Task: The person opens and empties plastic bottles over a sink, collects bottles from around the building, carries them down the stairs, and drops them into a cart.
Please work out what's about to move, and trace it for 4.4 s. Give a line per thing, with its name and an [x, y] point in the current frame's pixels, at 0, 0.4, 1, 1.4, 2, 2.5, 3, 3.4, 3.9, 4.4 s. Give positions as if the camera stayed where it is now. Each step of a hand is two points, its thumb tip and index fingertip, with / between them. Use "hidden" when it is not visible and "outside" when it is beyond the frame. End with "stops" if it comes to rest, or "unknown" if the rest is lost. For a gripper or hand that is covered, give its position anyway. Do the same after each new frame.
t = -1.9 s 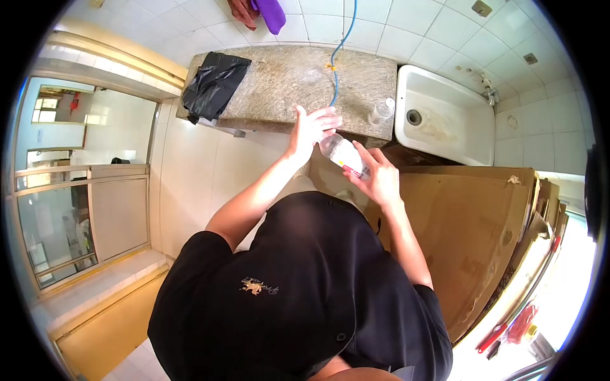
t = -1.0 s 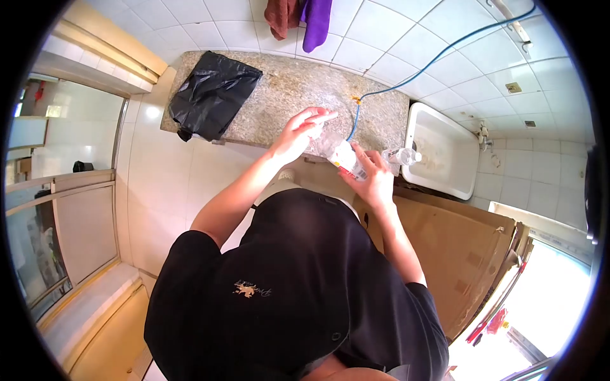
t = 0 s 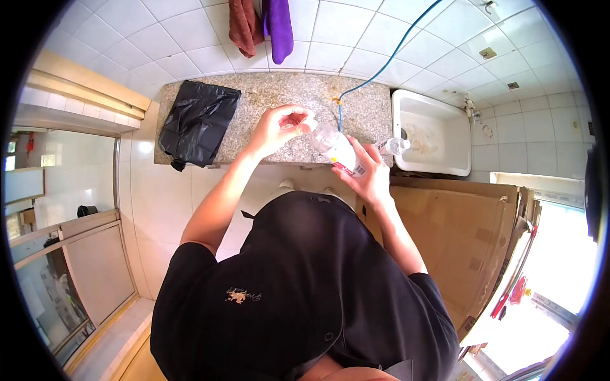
clear bottle with white cap and red-white label: [336, 149] [336, 153] [338, 168] [335, 167] [293, 126] [296, 126] stops
clear bottle with white cap and red-white label: [392, 147] [392, 147] [392, 147] [392, 147] [389, 149] [400, 145] [436, 161] [448, 165] [438, 163] [433, 161]
white bottle cap: [406, 144] [406, 144] [406, 144] [406, 144] [406, 144] [416, 137] [463, 149] [483, 155] [469, 150] [457, 144]
left hand: [309, 129]/[311, 119] [305, 134]/[308, 123] [311, 150]/[310, 141] [307, 155]/[306, 144] [291, 128]/[292, 118] [331, 125]/[338, 105] [429, 153]/[436, 145] [456, 159]/[452, 153] [439, 153]/[443, 148] [432, 149]/[430, 142]
right hand: [336, 171]/[351, 137] [336, 177]/[348, 142] [343, 187]/[342, 155] [340, 188]/[337, 157] [377, 158]/[394, 156] [386, 151]/[395, 141] [419, 173]/[424, 153] [427, 173]/[435, 157] [419, 173]/[428, 156] [417, 171]/[426, 155]

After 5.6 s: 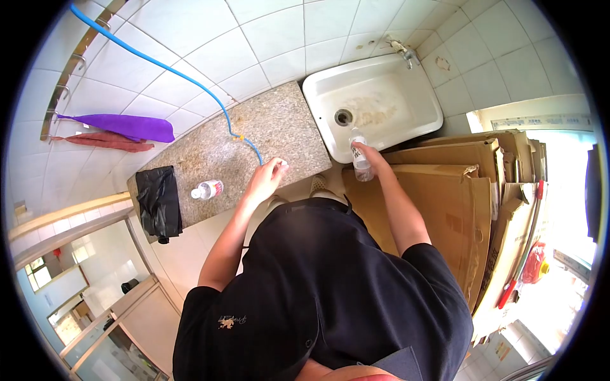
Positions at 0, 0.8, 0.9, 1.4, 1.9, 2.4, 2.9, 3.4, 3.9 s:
clear bottle with white cap and red-white label: [360, 156] [361, 141] [363, 139] [365, 127] [364, 125] [365, 125] [365, 124] [367, 124] [359, 130]
right hand: [353, 142]/[352, 150] [362, 123]/[351, 132] [365, 121]/[353, 128] [367, 115]/[351, 120] [366, 113]/[348, 120] [367, 113]/[348, 118] [369, 113]/[349, 118] [370, 112]/[350, 117] [368, 114]/[354, 120]

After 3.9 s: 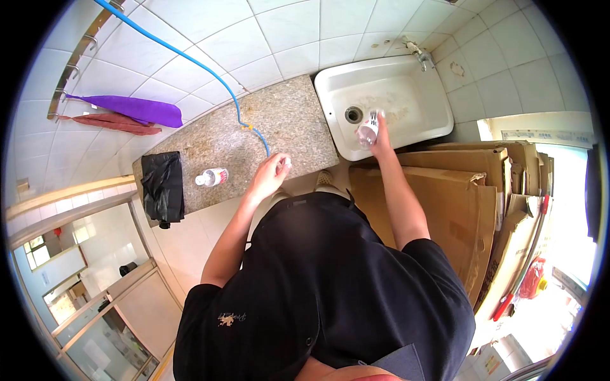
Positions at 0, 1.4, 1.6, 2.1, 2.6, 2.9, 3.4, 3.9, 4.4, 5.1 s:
clear bottle with white cap and red-white label: [213, 177] [213, 177] [213, 177] [213, 177] [211, 175] [179, 233] [140, 276] [103, 267] [82, 260] [67, 248]
clear bottle with white cap and red-white label: [369, 129] [245, 197] [227, 222] [207, 231] [196, 246] [171, 266] [133, 294] [96, 280] [80, 274] [65, 266]
white bottle cap: [287, 162] [223, 201] [202, 229] [191, 245] [190, 259] [171, 274] hidden hidden hidden hidden
left hand: [290, 166]/[288, 159] [221, 203]/[218, 198] [204, 234]/[201, 229] [196, 249]/[187, 240] [195, 260]/[189, 257] [173, 273]/[170, 272] [132, 294]/[133, 294] [95, 278]/[94, 278] [77, 272]/[77, 270] [63, 257]/[63, 259]
right hand: [379, 112]/[364, 118] [261, 203]/[243, 182] [247, 230]/[230, 208] [228, 232]/[205, 221] [192, 192]/[185, 180] [168, 256]/[161, 249] [135, 292]/[130, 289] [98, 277]/[95, 275] [80, 269]/[74, 265] [65, 257]/[62, 257]

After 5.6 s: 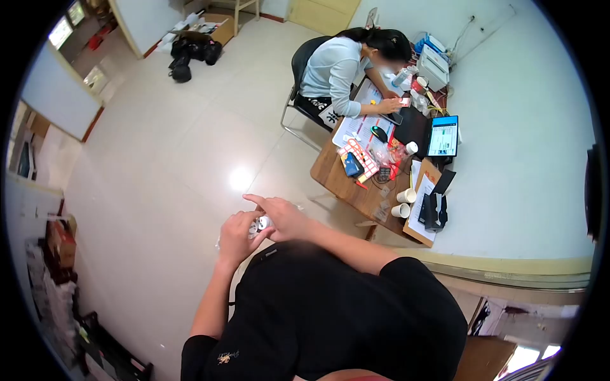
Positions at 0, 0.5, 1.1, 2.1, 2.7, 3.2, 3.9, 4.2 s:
clear bottle with white cap and red-white label: [269, 221] [215, 62] [191, 1] outside outside outside stops
clear bottle with white cap and red-white label: [229, 238] [196, 82] [184, 11] outside outside outside stops
white bottle cap: hidden [196, 75] [183, 11] outside outside stops
left hand: [271, 228]/[261, 215] [206, 76]/[208, 67] [190, 11]/[191, 7] outside outside outside stops
right hand: [263, 232]/[247, 196] [208, 90]/[217, 71] [191, 22]/[196, 15] outside outside outside outside outside

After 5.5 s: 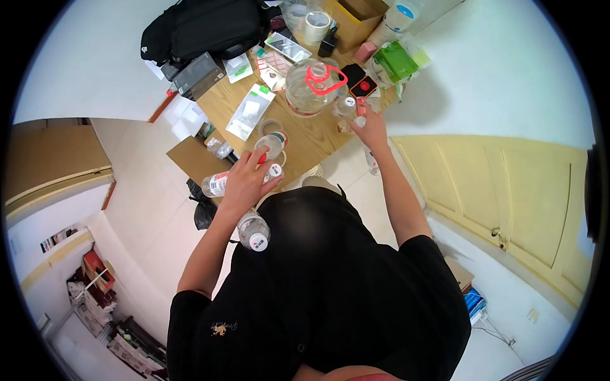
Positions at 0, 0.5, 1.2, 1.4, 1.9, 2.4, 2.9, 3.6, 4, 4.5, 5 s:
clear bottle with white cap and red-white label: [223, 183] [218, 187] [215, 192] [217, 191] [227, 195] [222, 200] [220, 231] [211, 316] [204, 350] [166, 352] [127, 324]
clear bottle with red cap: [269, 149] [262, 150] [256, 155] [262, 156] [280, 155] [274, 159] [226, 182] [193, 312] [183, 350] [144, 348] [112, 322]
clear bottle with printed white cap: [372, 159] [377, 142] [375, 154] [378, 162] [365, 148] [378, 159] [375, 164] [218, 259] [153, 337] hidden hidden
clear bottle with printed white cap: [253, 231] [254, 230] [246, 233] [246, 235] [251, 240] [254, 239] [271, 257] [258, 309] [230, 336] hidden hidden
clear bottle with printed white cap: [345, 107] [343, 105] [348, 94] [359, 105] [358, 99] [366, 98] [306, 211] [243, 311] [210, 340] [162, 338] [129, 319]
clear bottle with wide white cap and green tag: [358, 124] [340, 129] [339, 131] [351, 138] [330, 130] [341, 136] [307, 189] [235, 299] [172, 363] [174, 373] [137, 354]
left hand: [279, 178]/[272, 165] [274, 181]/[266, 167] [268, 183]/[262, 170] [270, 183]/[264, 170] [280, 186]/[273, 175] [276, 189]/[269, 176] [261, 203]/[247, 195] [220, 303]/[213, 300] [195, 337]/[189, 336] [150, 338]/[146, 334] [117, 315]/[115, 310]
right hand: [347, 124]/[362, 101] [344, 108]/[347, 88] [351, 115]/[365, 101] [361, 120]/[376, 111] [350, 109]/[357, 113] [361, 117]/[373, 111] [324, 203]/[297, 187] [231, 318]/[217, 324] [171, 373]/[166, 376] [164, 379]/[164, 380] [130, 361]/[131, 362]

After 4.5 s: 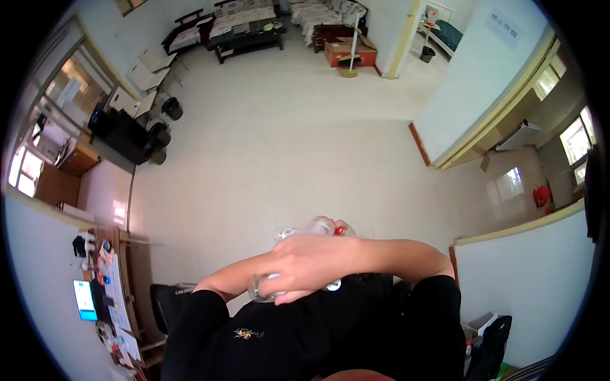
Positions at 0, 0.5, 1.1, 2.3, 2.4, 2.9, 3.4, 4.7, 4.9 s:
clear bottle with white cap and red-white label: [291, 235] [358, 155] hidden [503, 210] [508, 210] [518, 240] [526, 281] [479, 273] [451, 262]
clear bottle with red cap: [341, 230] [394, 163] [435, 176] [501, 238] [506, 239] [510, 268] [514, 305] [461, 250] [432, 227]
clear bottle with printed white cap: hidden hidden hidden [530, 203] [530, 209] [536, 253] [533, 306] [507, 200] [494, 179]
clear bottle with printed white cap: hidden hidden hidden [494, 195] [499, 196] [513, 225] [525, 268] [492, 248] [471, 238]
clear bottle with printed white cap: [333, 283] [379, 200] hidden [491, 213] [496, 213] [508, 238] [518, 281] [484, 235] [462, 220]
clear bottle with wide white cap and green tag: [267, 288] [330, 129] [411, 103] [496, 176] [502, 177] [519, 206] [534, 252] [503, 257] [482, 252]
left hand: [343, 251]/[346, 230] [392, 173]/[395, 165] [430, 174]/[433, 178] [496, 230]/[497, 236] [501, 230]/[503, 236] [508, 260]/[509, 264] [515, 297]/[513, 302] [470, 243]/[465, 247] [445, 220]/[438, 224]
right hand: [281, 297]/[273, 290] [334, 140]/[328, 134] [416, 118]/[412, 111] [529, 197]/[526, 188] [531, 209]/[527, 198] [538, 255]/[536, 241] [538, 289]/[537, 290] [507, 235]/[502, 246] [483, 178]/[489, 193]

